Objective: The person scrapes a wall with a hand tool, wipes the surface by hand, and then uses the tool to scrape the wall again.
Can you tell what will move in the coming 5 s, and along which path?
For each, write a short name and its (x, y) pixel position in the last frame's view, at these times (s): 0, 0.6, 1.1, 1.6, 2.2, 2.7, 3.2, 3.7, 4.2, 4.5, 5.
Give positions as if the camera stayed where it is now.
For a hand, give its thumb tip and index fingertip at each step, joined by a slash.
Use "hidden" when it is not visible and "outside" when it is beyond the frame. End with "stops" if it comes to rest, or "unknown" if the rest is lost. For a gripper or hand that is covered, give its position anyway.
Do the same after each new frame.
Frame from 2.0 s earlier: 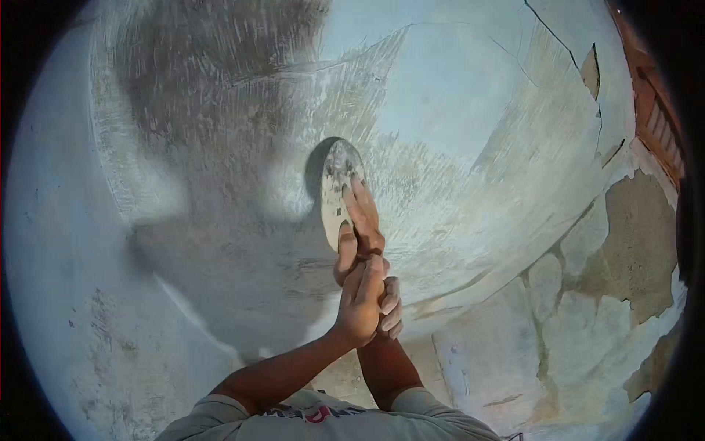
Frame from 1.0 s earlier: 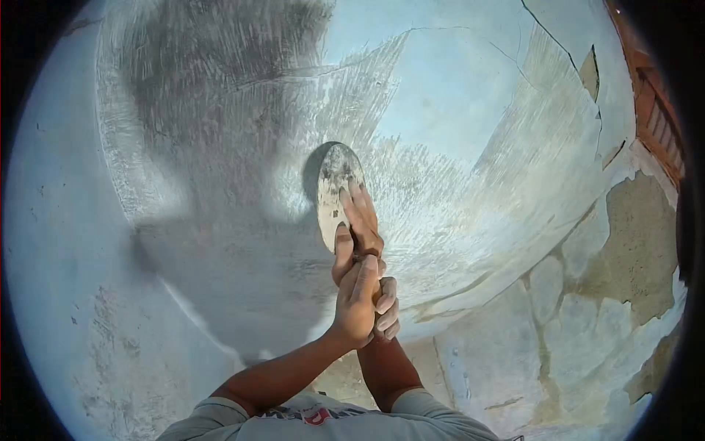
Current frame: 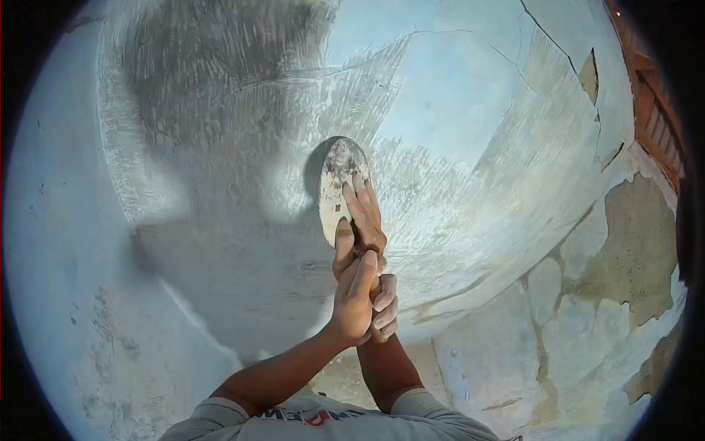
oval-bladed metal trowel: (340, 206) (365, 195) (363, 196) (351, 218) (352, 212) (338, 220) (355, 198) (370, 166) (381, 150) (361, 184) (369, 166)
left hand: (352, 229)/(390, 257) (375, 235)/(408, 262) (366, 238)/(401, 264) (376, 256)/(400, 271) (355, 242)/(384, 265) (345, 235)/(377, 271) (361, 238)/(391, 261) (382, 211)/(417, 239) (411, 203)/(430, 236) (375, 216)/(400, 255) (367, 203)/(403, 237)

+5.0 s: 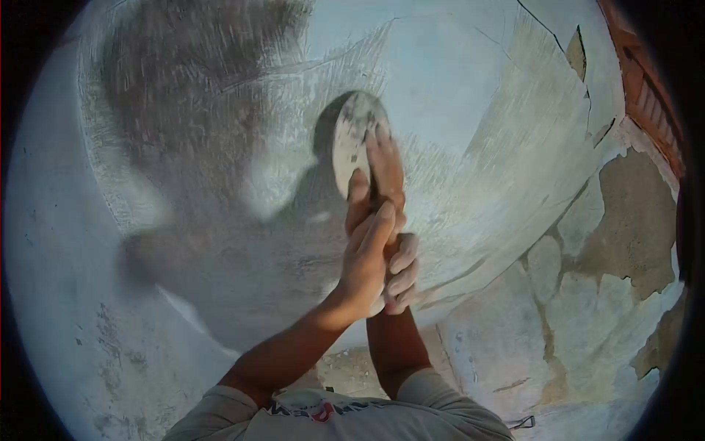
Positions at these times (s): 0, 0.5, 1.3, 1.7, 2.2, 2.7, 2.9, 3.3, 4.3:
oval-bladed metal trowel: (357, 158) (367, 130) (343, 210) (343, 208) (346, 213) (351, 206) (384, 139) (373, 152) (373, 140)
left hand: (358, 195)/(398, 226) (386, 182)/(415, 204) (353, 234)/(390, 260) (353, 225)/(389, 263) (354, 228)/(397, 261) (359, 226)/(398, 251) (414, 182)/(429, 211) (383, 192)/(422, 218) (370, 179)/(411, 207)
right hand: (362, 189)/(378, 157) (368, 160)/(388, 127) (345, 228)/(354, 198) unknown

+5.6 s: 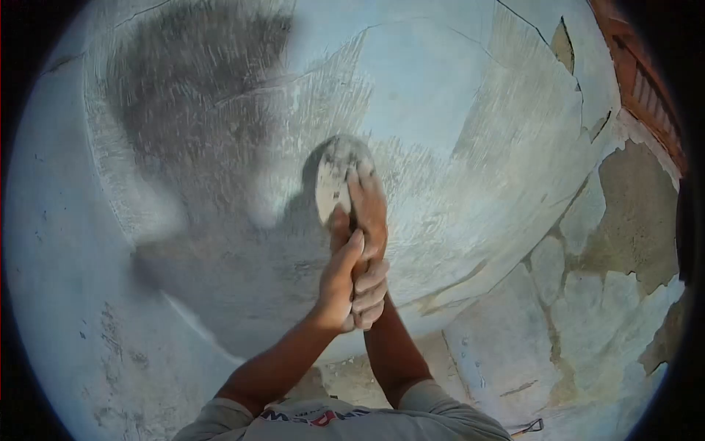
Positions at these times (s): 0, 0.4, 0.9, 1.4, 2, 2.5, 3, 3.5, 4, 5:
oval-bladed metal trowel: (338, 196) (333, 208) (331, 220) (334, 213) (345, 203) (344, 213) stops
left hand: (344, 216)/(382, 240) (338, 219)/(366, 251) (338, 244)/(356, 264) (354, 233)/(376, 257) (359, 232)/(384, 253) (352, 231)/(378, 255) (344, 224)/(373, 254) (342, 226)/(370, 257) (347, 227)/(370, 252) (359, 238)/(378, 259)
right hand: (345, 204)/(354, 173) (338, 211)/(348, 179) (339, 225)/(343, 192) (342, 214)/(347, 187) (349, 211)/(352, 185) (348, 211)/(353, 185) (349, 218)/(352, 188) (343, 212)/(347, 185) stops

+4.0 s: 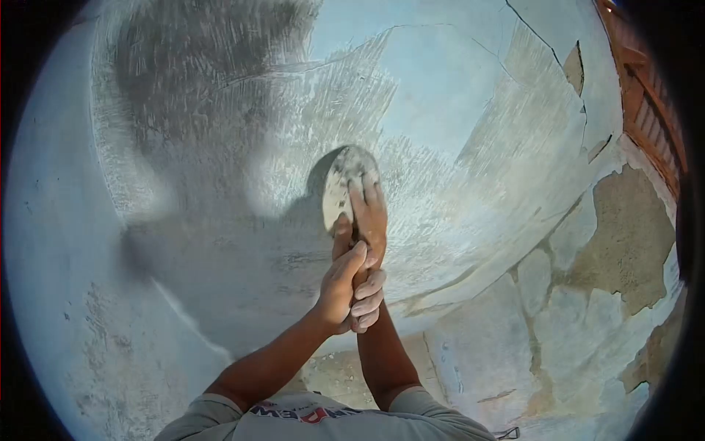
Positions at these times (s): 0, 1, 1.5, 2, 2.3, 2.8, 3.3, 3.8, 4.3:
oval-bladed metal trowel: (345, 204) (347, 204) (350, 201) (354, 192) (387, 136) (385, 138) (384, 149) (375, 157) (370, 166)
left hand: (354, 222)/(377, 249) (364, 235)/(381, 257) (364, 235)/(387, 253) (354, 221)/(387, 247) (412, 178)/(423, 208) (386, 178)/(413, 208) (383, 179)/(424, 210) (397, 194)/(426, 223) (363, 193)/(397, 228)
right hand: (349, 204)/(358, 177) (352, 206)/(358, 181) (354, 204)/(362, 178) (358, 198)/(366, 171) (382, 172)/(389, 144) (376, 177)/(387, 148) (375, 182)/(386, 154) (372, 179)/(382, 153) (369, 182)/(379, 156)

